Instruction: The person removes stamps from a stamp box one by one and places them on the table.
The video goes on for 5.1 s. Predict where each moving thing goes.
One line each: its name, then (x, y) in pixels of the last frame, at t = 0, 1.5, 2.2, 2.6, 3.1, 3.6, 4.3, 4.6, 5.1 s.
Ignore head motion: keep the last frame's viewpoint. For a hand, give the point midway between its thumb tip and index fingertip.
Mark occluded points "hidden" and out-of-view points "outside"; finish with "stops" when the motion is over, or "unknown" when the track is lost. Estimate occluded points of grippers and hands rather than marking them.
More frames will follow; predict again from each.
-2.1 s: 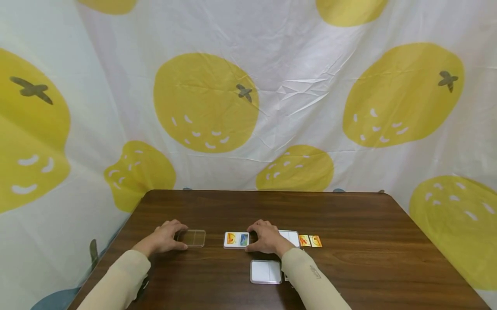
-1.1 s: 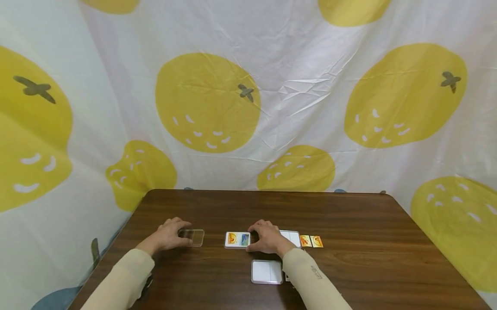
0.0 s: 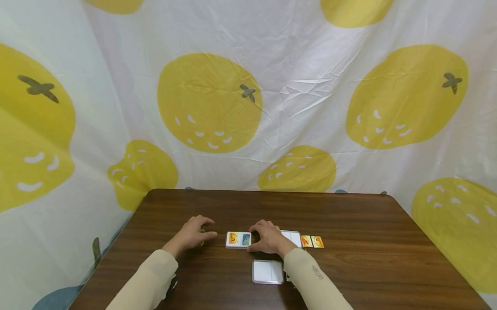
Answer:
left hand: (220, 225) (237, 231) (237, 231) (237, 230) (237, 229) (236, 229) (236, 230) (235, 229) (233, 227)

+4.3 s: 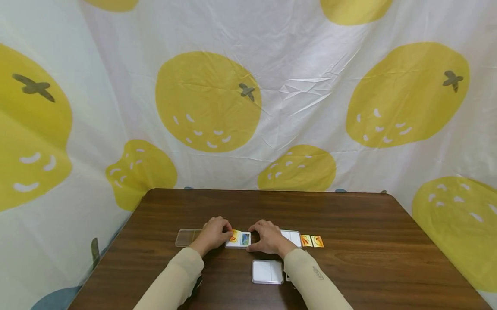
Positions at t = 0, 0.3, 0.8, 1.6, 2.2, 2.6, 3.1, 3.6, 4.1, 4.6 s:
orange and yellow stamp: (234, 236) (234, 235) (232, 234) (226, 234) (224, 242) (223, 249) (222, 256) (222, 261) (218, 261) (218, 263)
left hand: (235, 230) (235, 229) (232, 226) (227, 228) (224, 235) (224, 242) (223, 249) (223, 253) (219, 252) (217, 252)

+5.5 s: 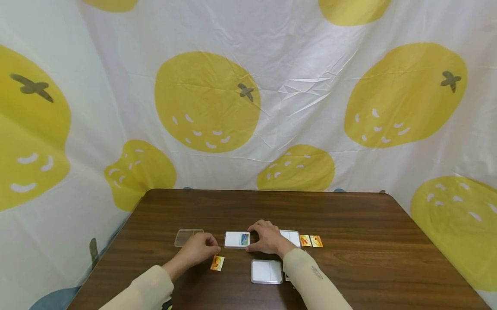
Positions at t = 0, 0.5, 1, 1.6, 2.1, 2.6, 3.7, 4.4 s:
left hand: (223, 244) (230, 235) (237, 230) (240, 226) (243, 225) stops

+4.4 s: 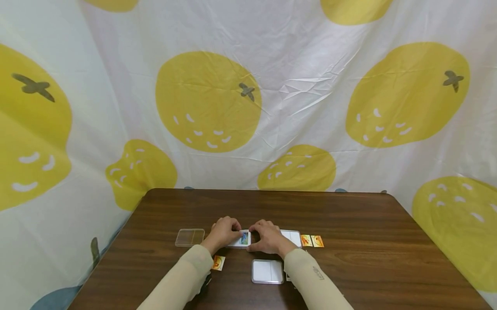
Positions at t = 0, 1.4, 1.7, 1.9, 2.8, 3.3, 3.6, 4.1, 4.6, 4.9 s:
blue and green stamp: (244, 237) (243, 235) (242, 234) (242, 232) (237, 239) (234, 247) (234, 254) (231, 261) stops
left hand: (245, 228) (243, 226) (242, 225) (241, 224) (237, 230) (233, 236) (234, 243) (232, 248) stops

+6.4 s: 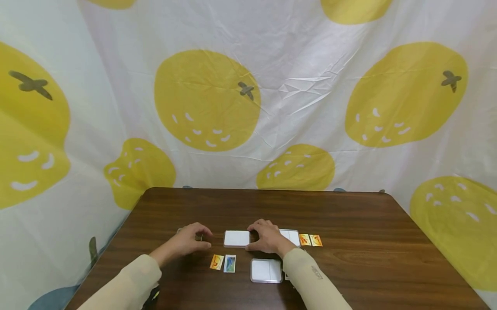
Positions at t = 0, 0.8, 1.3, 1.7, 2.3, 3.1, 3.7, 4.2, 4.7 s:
clear plastic box lid: (190, 236) (190, 236) (190, 236) (189, 237) (194, 235) (210, 229) (232, 230) (235, 231) (236, 235)
left hand: (216, 236) (194, 228) (194, 231) (193, 233) (198, 231) (213, 225) (232, 227) (235, 227) (235, 230)

